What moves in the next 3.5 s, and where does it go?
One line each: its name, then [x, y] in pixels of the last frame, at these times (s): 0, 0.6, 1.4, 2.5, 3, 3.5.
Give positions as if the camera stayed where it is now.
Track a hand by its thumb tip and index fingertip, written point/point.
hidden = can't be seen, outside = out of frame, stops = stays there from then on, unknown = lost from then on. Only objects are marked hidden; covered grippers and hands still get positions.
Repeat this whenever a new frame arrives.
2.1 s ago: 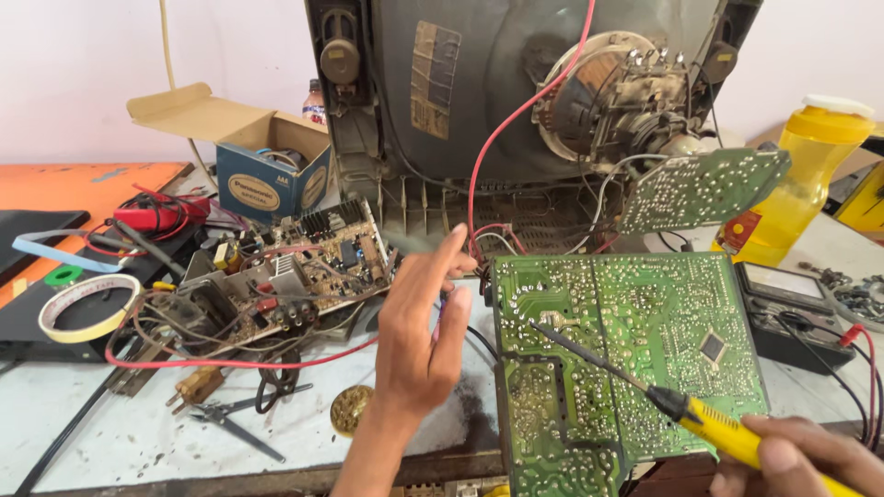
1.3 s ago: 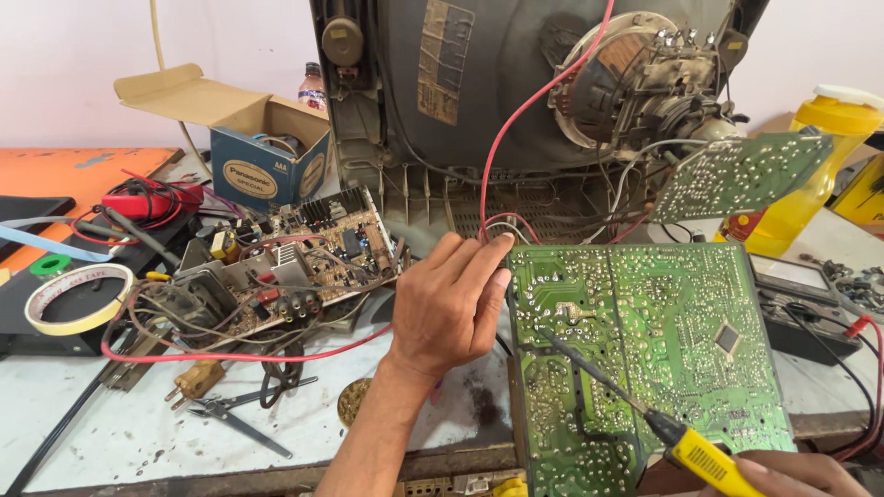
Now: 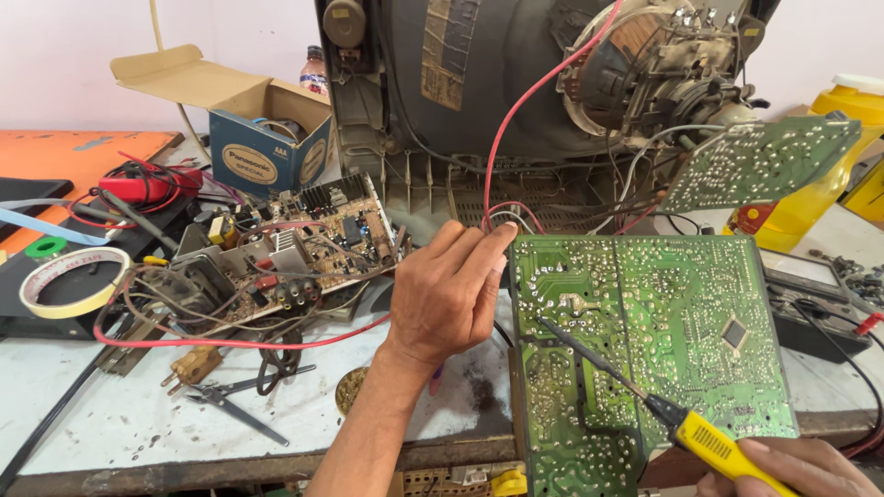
right hand: [738, 469]/[753, 448] [752, 460]/[764, 434] [760, 462]/[757, 433] [755, 455]/[760, 430] [742, 458]/[752, 432] [748, 456]/[758, 429]

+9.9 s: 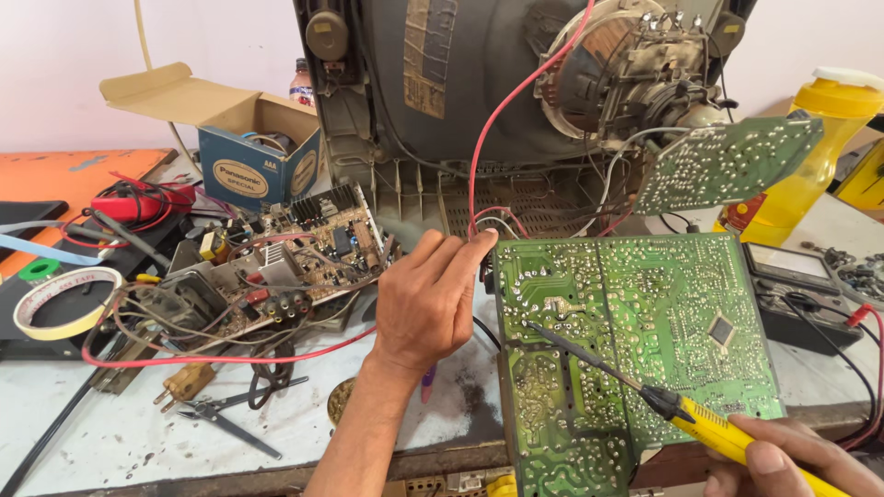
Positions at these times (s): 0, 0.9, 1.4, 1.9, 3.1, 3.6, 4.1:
right hand: [766, 446]/[747, 430] [764, 436]/[743, 425] [759, 437]/[745, 424] [756, 433]/[738, 419] [766, 440]/[746, 424] [763, 435]/[741, 422] [770, 422]/[742, 414]

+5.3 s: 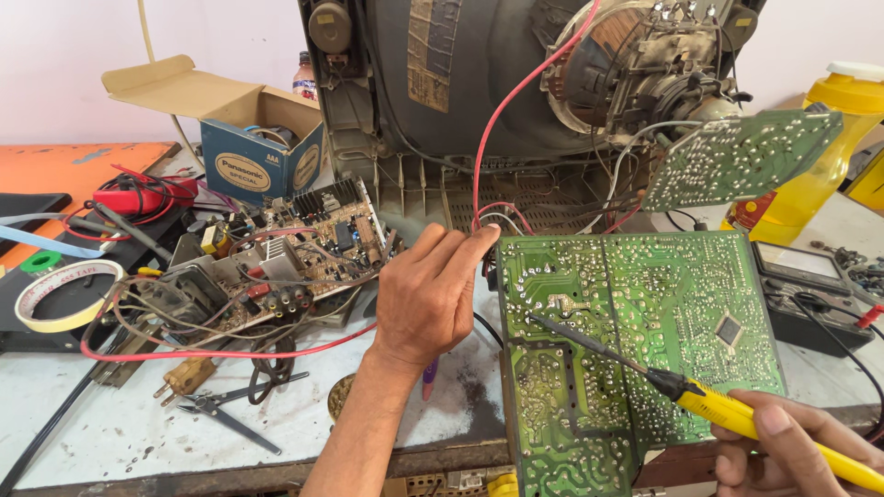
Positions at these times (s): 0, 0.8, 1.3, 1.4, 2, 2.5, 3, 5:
yellow soldering iron: [677, 388] [677, 389] [682, 396] [681, 397] [679, 395] [679, 392] [679, 393] [614, 457]
left hand: [472, 262]/[491, 224] [473, 261]/[489, 224] [471, 262]/[490, 225] [471, 263]/[490, 224] [474, 262]/[490, 224] [476, 261]/[492, 226] [471, 263]/[489, 226] [452, 256]/[470, 223]
right hand: [775, 412]/[748, 405] [771, 412]/[747, 406] [776, 415]/[753, 413] [773, 418]/[752, 415] [775, 416]/[747, 411] [771, 416]/[746, 411] [769, 412]/[745, 409] outside

